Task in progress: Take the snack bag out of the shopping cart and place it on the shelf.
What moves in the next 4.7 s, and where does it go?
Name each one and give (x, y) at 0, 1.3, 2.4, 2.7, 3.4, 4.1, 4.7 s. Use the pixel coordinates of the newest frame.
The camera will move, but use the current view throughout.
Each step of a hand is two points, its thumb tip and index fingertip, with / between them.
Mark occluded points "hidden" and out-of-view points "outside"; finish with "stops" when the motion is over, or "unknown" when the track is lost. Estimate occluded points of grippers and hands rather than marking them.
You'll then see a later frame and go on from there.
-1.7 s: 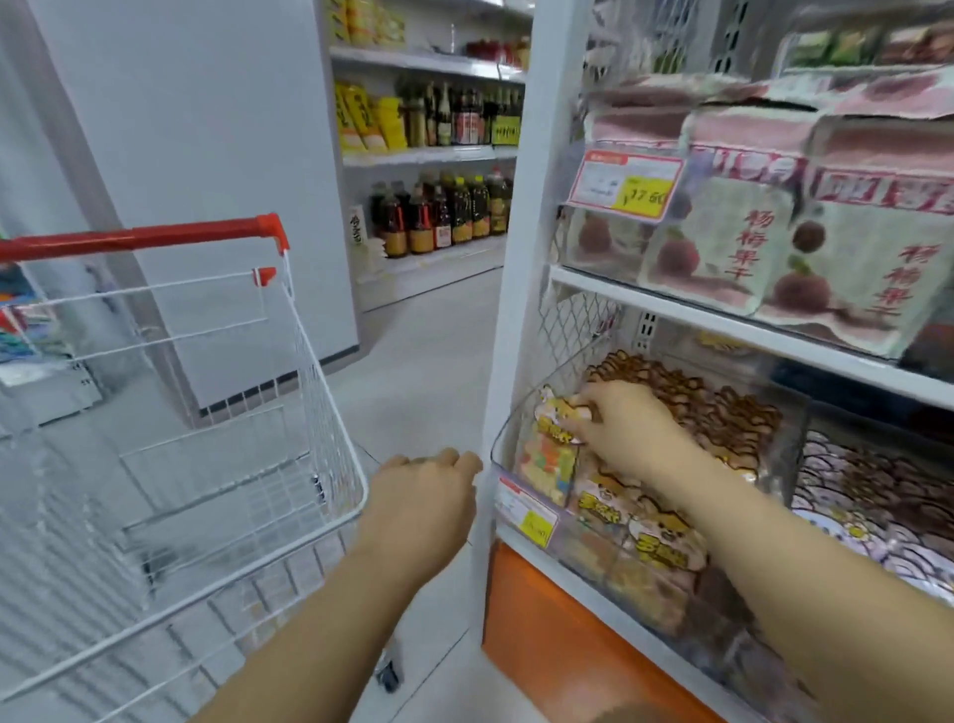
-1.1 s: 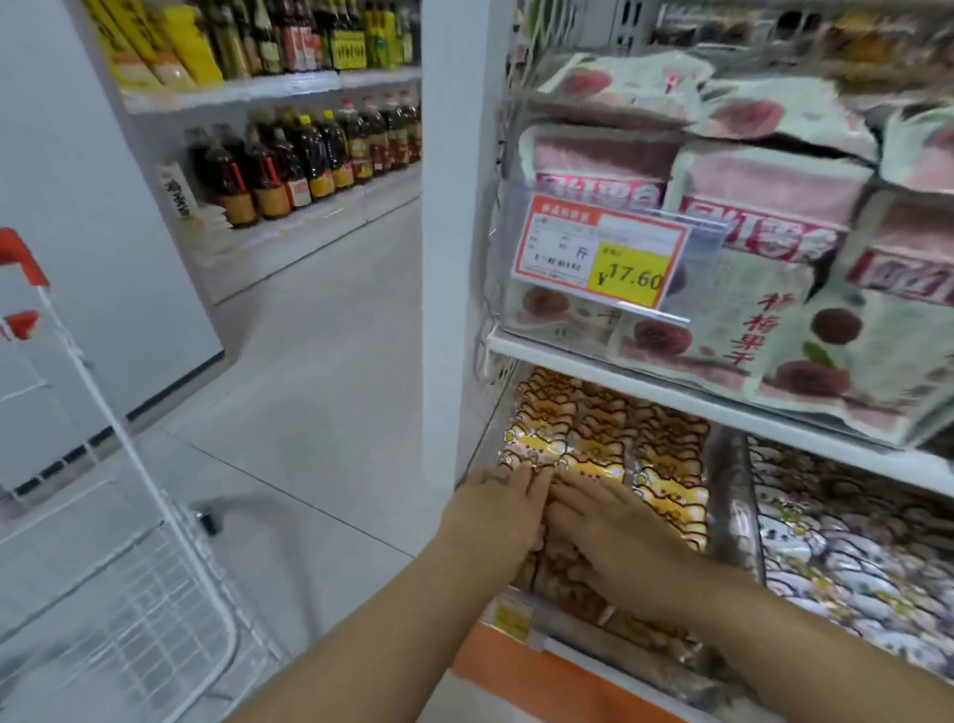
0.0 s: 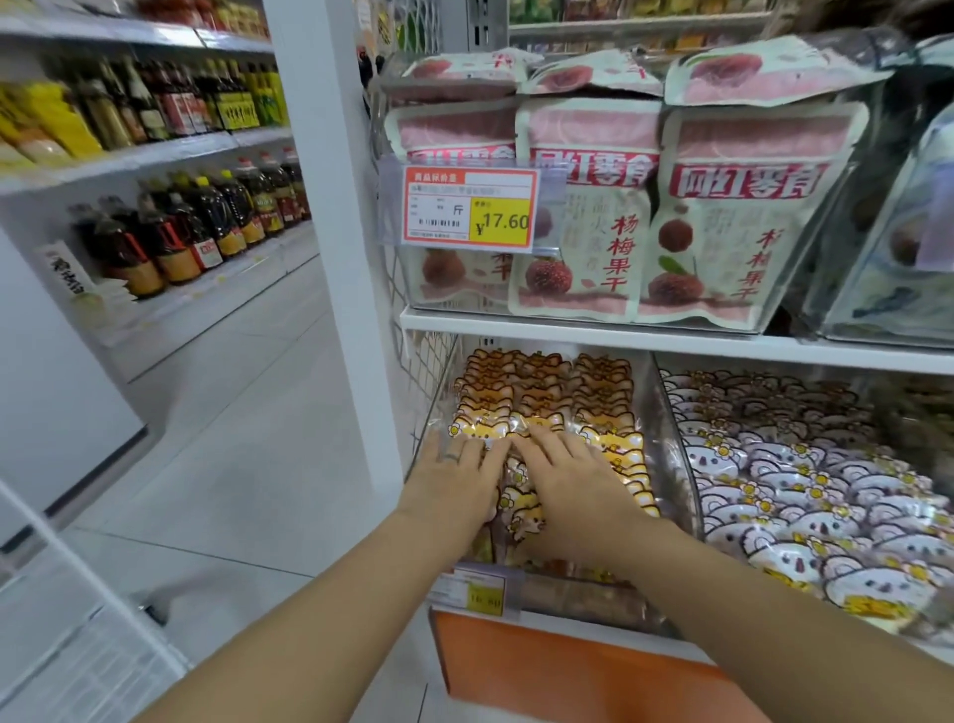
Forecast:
left hand: (479, 495)/(498, 426) (445, 507)/(477, 454) (467, 504)/(493, 407) (468, 484)/(495, 406) (471, 485)/(495, 406) (460, 505)/(481, 411) (486, 433)/(501, 397)
right hand: (514, 549)/(512, 444) (531, 567)/(540, 493) (507, 404)/(511, 384) (488, 435)/(481, 380) (457, 411)/(499, 367) (481, 420)/(471, 407) (565, 410)/(551, 394)

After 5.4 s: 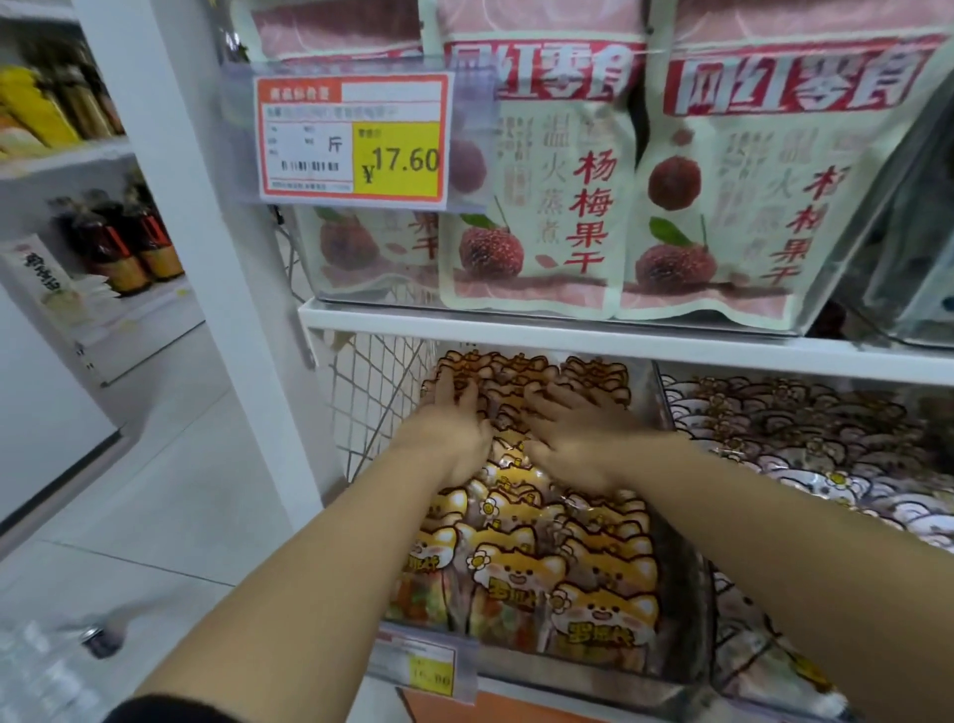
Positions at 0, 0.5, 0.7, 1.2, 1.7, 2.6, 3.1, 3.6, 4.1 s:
left hand: (485, 420)/(470, 382) (433, 390)/(439, 385) (434, 397)/(440, 397) (433, 397)/(431, 412) (475, 431)/(469, 390) (531, 579)/(530, 483) (480, 559)/(499, 473) (450, 564)/(467, 489) (461, 558)/(471, 495)
right hand: (520, 442)/(518, 420) (477, 390)/(473, 392) (463, 392)/(471, 396) (474, 393)/(495, 416) (510, 458)/(521, 421) (572, 622)/(561, 523) (498, 586)/(547, 491) (475, 591)/(478, 541) (513, 543)/(500, 496)

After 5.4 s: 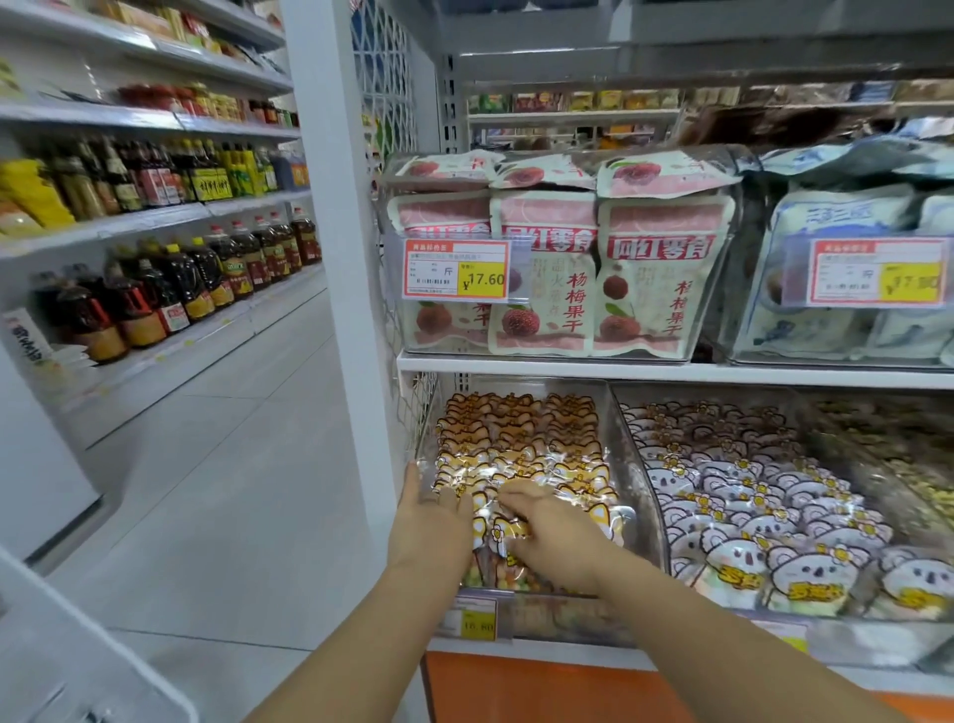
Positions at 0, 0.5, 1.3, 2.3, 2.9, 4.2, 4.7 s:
yellow cartoon-dog candy bag: (471, 561) (449, 554) stops
left hand: (454, 529)/(468, 473) (660, 581)/(648, 530) (725, 578)/(689, 523) (723, 565)/(690, 518) (740, 620)/(693, 579) (744, 540)/(673, 514) (739, 533)/(678, 520)
right hand: (509, 543)/(493, 497) (730, 572)/(720, 526) (721, 594)/(717, 519) (723, 598)/(694, 532) (682, 516)/(686, 532) (655, 514)/(645, 467) (657, 508)/(626, 450)

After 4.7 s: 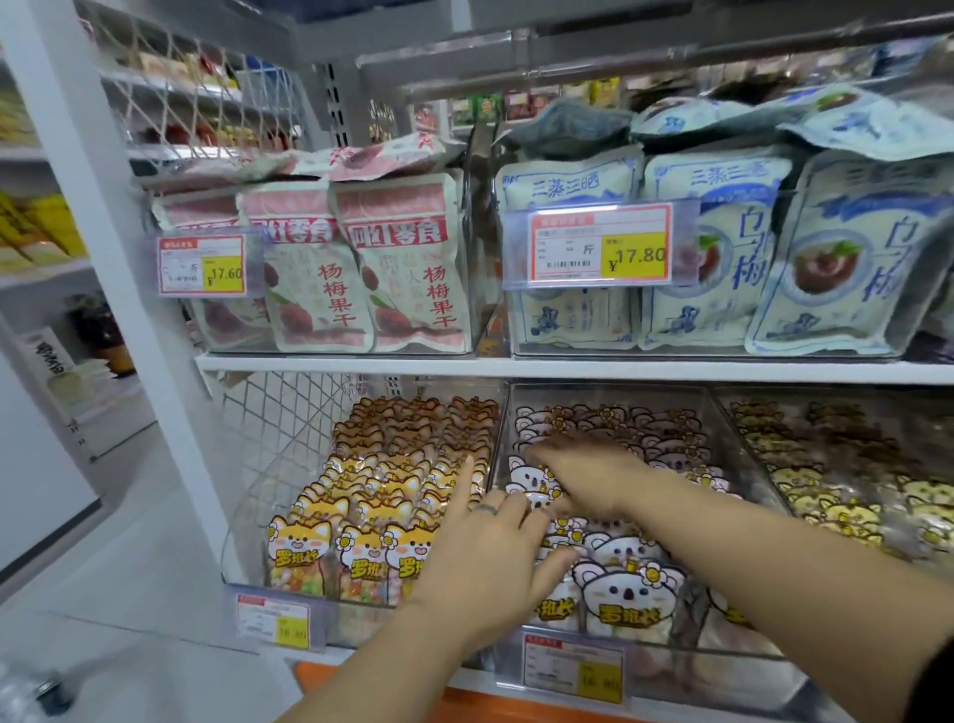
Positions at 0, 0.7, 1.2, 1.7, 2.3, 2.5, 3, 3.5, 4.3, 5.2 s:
left hand: (575, 547)/(539, 531) (573, 556)/(533, 516) (570, 578)/(549, 511) (565, 615)/(549, 518) (562, 625)/(565, 504) (567, 622)/(563, 505) (559, 613)/(562, 496) (552, 608)/(580, 487) (615, 616)/(612, 567) (606, 621)/(596, 578)
right hand: (543, 519)/(523, 455) (534, 506)/(516, 473) (548, 510)/(554, 507) (543, 510)/(569, 509) (614, 544)/(598, 524) (633, 522)/(631, 527) (608, 529)/(612, 519) (641, 609)/(628, 597) (615, 580)/(622, 523) (612, 588)/(640, 561)

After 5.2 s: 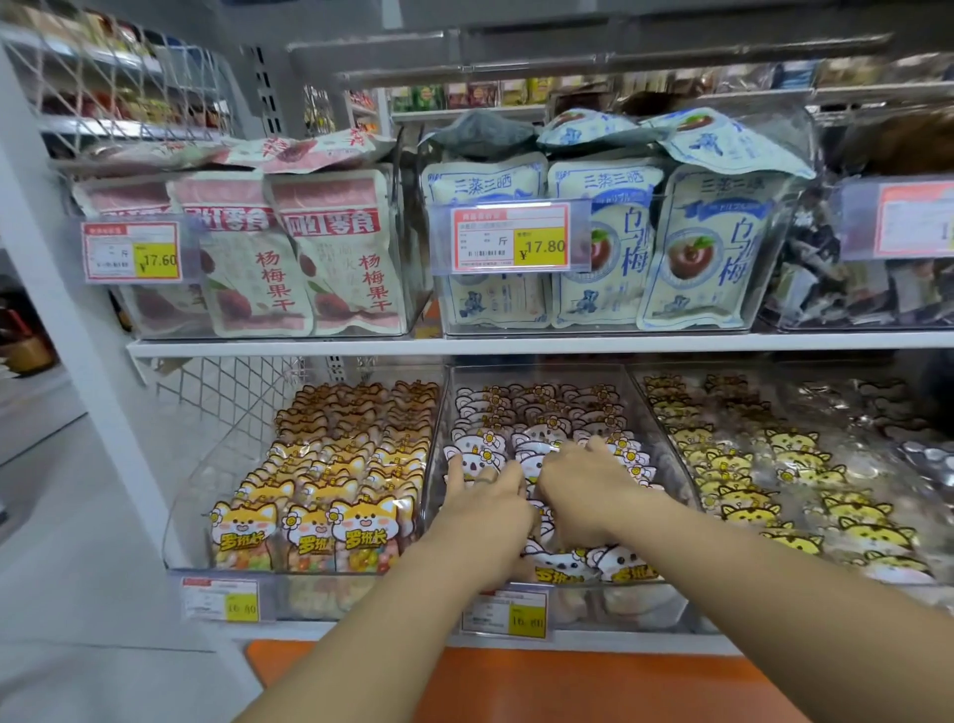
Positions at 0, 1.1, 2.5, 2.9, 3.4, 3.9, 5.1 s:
left hand: (536, 568)/(528, 534) (574, 551)/(567, 527) (608, 516)/(619, 529) (633, 521)/(599, 523) (626, 503)/(608, 511) (607, 494)/(600, 507) (638, 496)/(613, 523)
right hand: (541, 542)/(565, 517) (611, 547)/(612, 536) (648, 557)/(661, 530) (662, 553)/(663, 537) (658, 542)/(635, 521) (643, 564)/(623, 529) (663, 537)/(657, 527)

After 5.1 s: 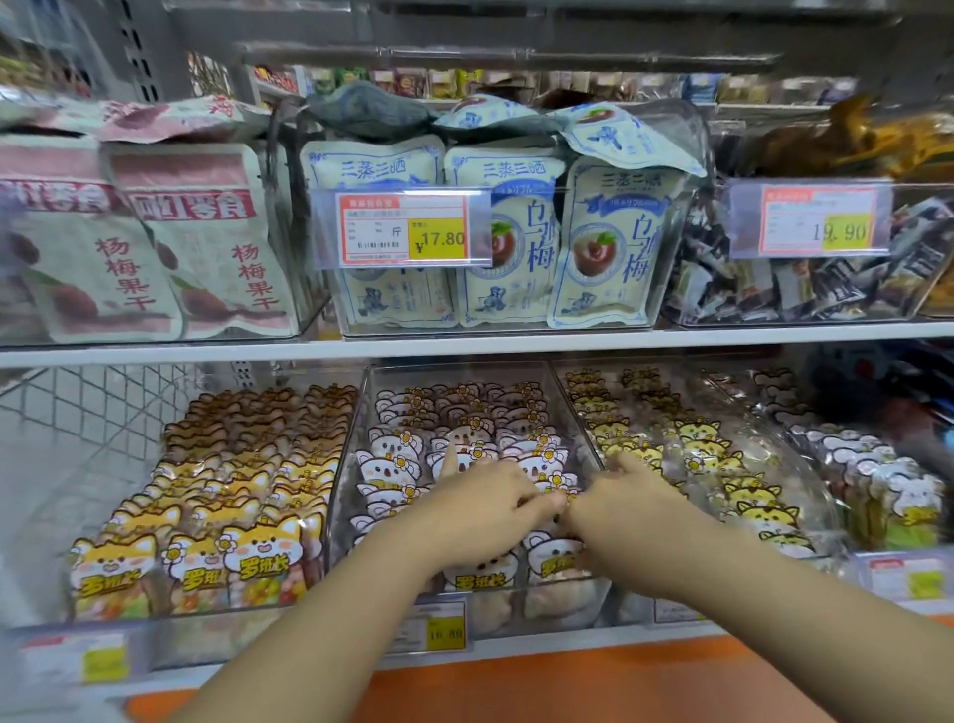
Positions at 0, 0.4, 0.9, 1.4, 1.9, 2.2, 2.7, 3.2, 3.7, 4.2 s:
left hand: (558, 496)/(536, 523) (534, 556)/(536, 519) (530, 583)/(532, 548) (546, 525)/(538, 480) (546, 522)/(536, 478) (544, 517)/(521, 481) (516, 504)/(472, 448) (407, 447)/(403, 454) (401, 462)/(399, 465) (404, 448)/(403, 447)
right hand: (582, 534)/(577, 524) (569, 556)/(570, 539) (555, 567)/(565, 545) (542, 494)/(541, 480) (517, 447)/(530, 442) (516, 449)/(525, 430) (483, 434)/(505, 417) (453, 467)/(460, 427) (424, 507)/(441, 454) (421, 493)/(423, 434)

